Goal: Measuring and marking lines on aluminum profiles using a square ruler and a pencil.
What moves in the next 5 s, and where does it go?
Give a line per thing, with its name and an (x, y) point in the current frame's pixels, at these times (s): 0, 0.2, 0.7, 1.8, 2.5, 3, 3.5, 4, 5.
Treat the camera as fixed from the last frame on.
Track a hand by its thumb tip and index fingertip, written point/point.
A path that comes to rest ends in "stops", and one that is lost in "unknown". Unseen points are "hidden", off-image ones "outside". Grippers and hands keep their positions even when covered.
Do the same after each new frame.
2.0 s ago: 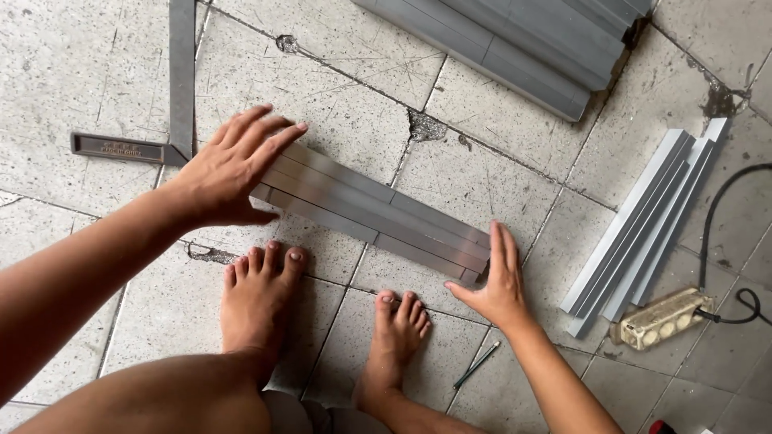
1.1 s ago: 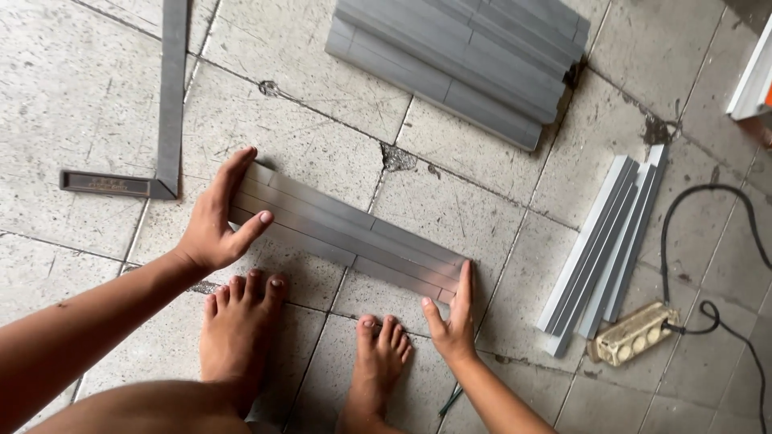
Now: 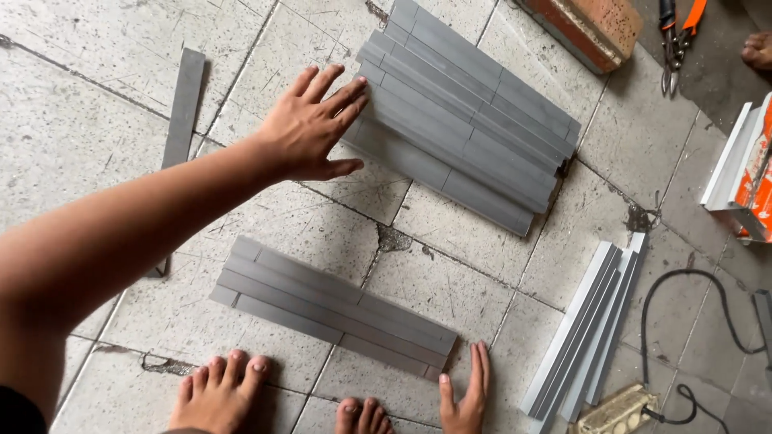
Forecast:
bundle of gray aluminum profiles: (335, 307) (335, 307) (335, 307) (335, 307) (335, 307) (335, 307) (335, 307) (320, 350) (347, 351)
metal square ruler: (176, 145) (176, 145) (176, 145) (176, 145) (90, 241) (253, 270) (434, 302) (442, 390) (431, 346)
left hand: (361, 166)/(368, 93) (365, 163)/(371, 94) (374, 145)/(374, 86) (235, 121)/(192, 50) (109, 320)/(80, 308) unknown
right hand: (447, 377)/(473, 347) (442, 378)/(468, 349) (440, 386)/(465, 360) (447, 396)/(470, 370) (477, 351)/(489, 338) (525, 347)/(533, 338) (438, 432)/(433, 398) outside (403, 426)/(429, 394)

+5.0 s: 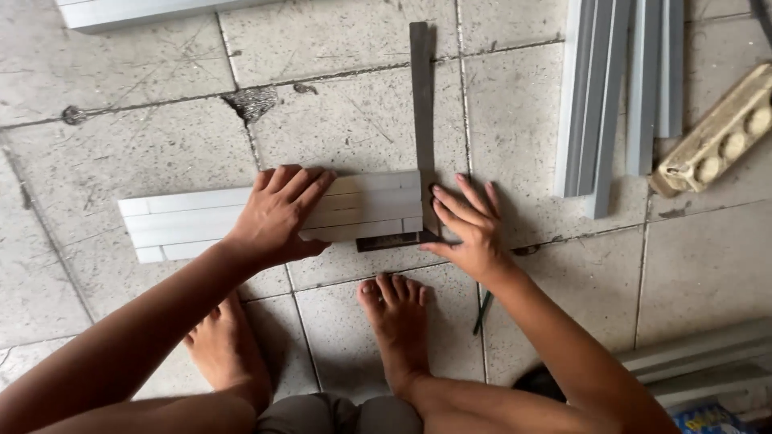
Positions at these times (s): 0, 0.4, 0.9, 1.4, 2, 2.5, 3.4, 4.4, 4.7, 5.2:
bundle of gray aluminum profiles: (275, 216) (274, 217) (272, 213) (273, 215) (278, 215) (276, 219) (280, 218) (294, 218) (291, 220) (296, 207)
metal square ruler: (423, 151) (422, 147) (419, 140) (419, 142) (421, 142) (419, 140) (423, 152) (428, 139) (432, 140) (438, 133)
left hand: (321, 242)/(332, 173) (322, 243)/(334, 177) (326, 242)/(365, 203) (317, 248)/(370, 199) (319, 242)/(378, 209) (320, 250)/(378, 223) (327, 251)/(376, 201) (325, 237)/(366, 177) (322, 241)/(362, 181) (324, 241)/(370, 171)
right hand: (415, 243)/(431, 202) (411, 249)/(427, 174) (408, 249)/(423, 176) (405, 248)/(422, 177) (409, 253)/(422, 178) (407, 253)/(421, 177) (408, 253)/(425, 178) (414, 248)/(430, 177) stops

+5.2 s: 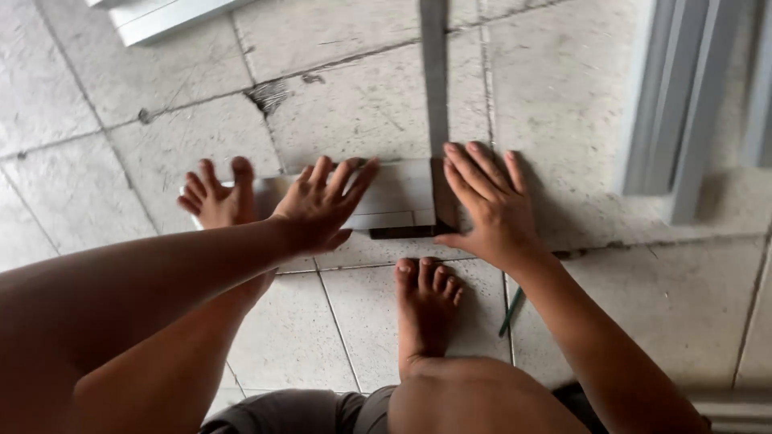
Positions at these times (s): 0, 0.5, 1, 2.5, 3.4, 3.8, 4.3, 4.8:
bundle of gray aluminum profiles: (311, 200) (322, 211) (352, 219) stops
metal square ruler: (437, 115) (441, 128) (446, 128) (459, 134) (492, 169) (443, 185) (422, 189) (426, 192)
left hand: (341, 232)/(374, 162) (348, 241)/(380, 173) (346, 233)/(377, 165) (222, 231)/(255, 178) (311, 208)/(332, 171) (400, 243)/(414, 189) (428, 258)/(425, 151) (425, 280)/(434, 159)
right hand: (434, 240)/(446, 163) (445, 245)/(451, 166) (432, 248)/(453, 169) (467, 238)/(483, 181) (497, 277)/(535, 261) (441, 295)/(455, 279) (425, 278)/(430, 269) (432, 276)/(424, 273)

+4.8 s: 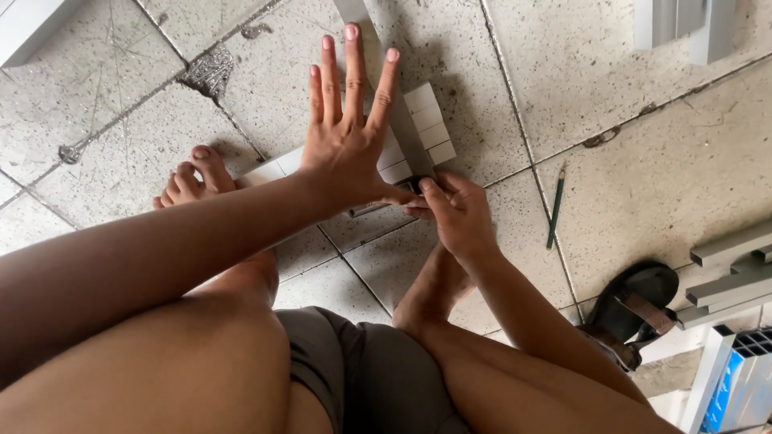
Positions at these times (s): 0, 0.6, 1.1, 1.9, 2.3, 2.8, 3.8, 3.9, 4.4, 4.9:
metal square ruler: (392, 96) (392, 98) (394, 100) (393, 103) (394, 102) (395, 102) (395, 104) (394, 104) (391, 106) (331, 122)
green pencil: (556, 207) (556, 207) (541, 206) (491, 147) (475, 145) (475, 142) (471, 145) (469, 146) (501, 204) (505, 190)
left hand: (417, 198)/(391, 51) (417, 198)/(395, 56) (415, 198)/(398, 55) (413, 198)/(394, 57) (414, 197)/(395, 58) (417, 196)/(398, 59) (416, 198)/(397, 60) (418, 198)/(397, 59) (414, 203)/(390, 61) (369, 221)/(332, 89)
right hand: (424, 187)/(415, 187) (544, 191)/(575, 172) (539, 170)/(525, 156) (445, 139)/(452, 123) (434, 134)/(434, 119) (434, 130)/(434, 119) (430, 135)/(430, 119) (430, 135)/(427, 120) (472, 206)/(474, 213) (467, 208)/(465, 205)

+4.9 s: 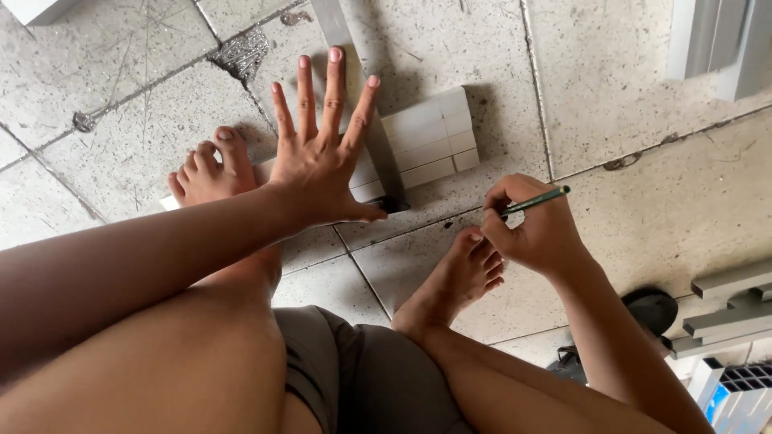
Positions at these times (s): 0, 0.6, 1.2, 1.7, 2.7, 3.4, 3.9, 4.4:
metal square ruler: (365, 111) (276, 126) (250, 124) stops
green pencil: (528, 204) (477, 176) (410, 181) (336, 180) (313, 172) stops
left hand: (386, 216)/(373, 78) (305, 229)/(281, 98) (282, 232)/(255, 100) (281, 235)/(256, 102) (284, 234)/(263, 106) stops
right hand: (492, 216)/(489, 213) (436, 189)/(433, 187) (363, 187)/(368, 190) (305, 177)/(298, 170) (287, 170)/(274, 165) stops

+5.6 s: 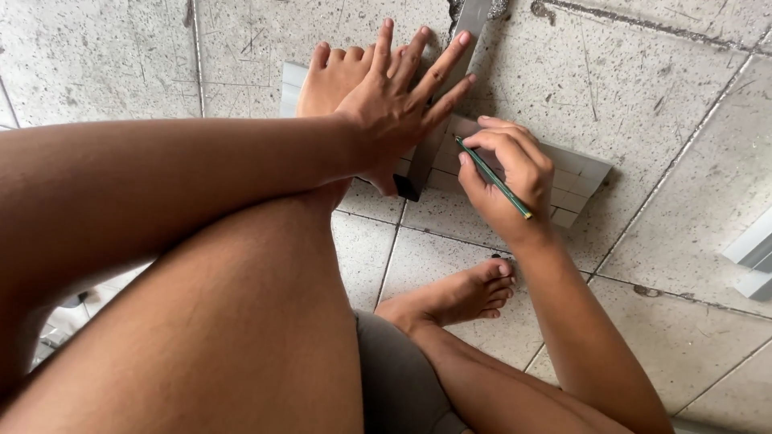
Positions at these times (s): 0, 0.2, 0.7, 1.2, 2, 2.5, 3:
metal square ruler: (443, 92) (442, 90) (443, 93) (443, 92) (445, 90) (444, 88) (438, 125)
green pencil: (493, 177) (487, 174) (486, 174) (483, 174) (513, 248) (563, 213) (611, 198)
left hand: (382, 199)/(470, 79) (381, 198)/(469, 77) (380, 198)/(471, 79) (382, 199)/(470, 80) (390, 202)/(474, 81) (379, 190)/(470, 75) (441, 116)/(467, 77)
right hand: (466, 157)/(471, 141) (462, 154)/(464, 142) (459, 155)/(461, 143) (456, 151)/(457, 144) (478, 215)/(484, 208) (526, 167)/(523, 158) (573, 185)/(586, 158)

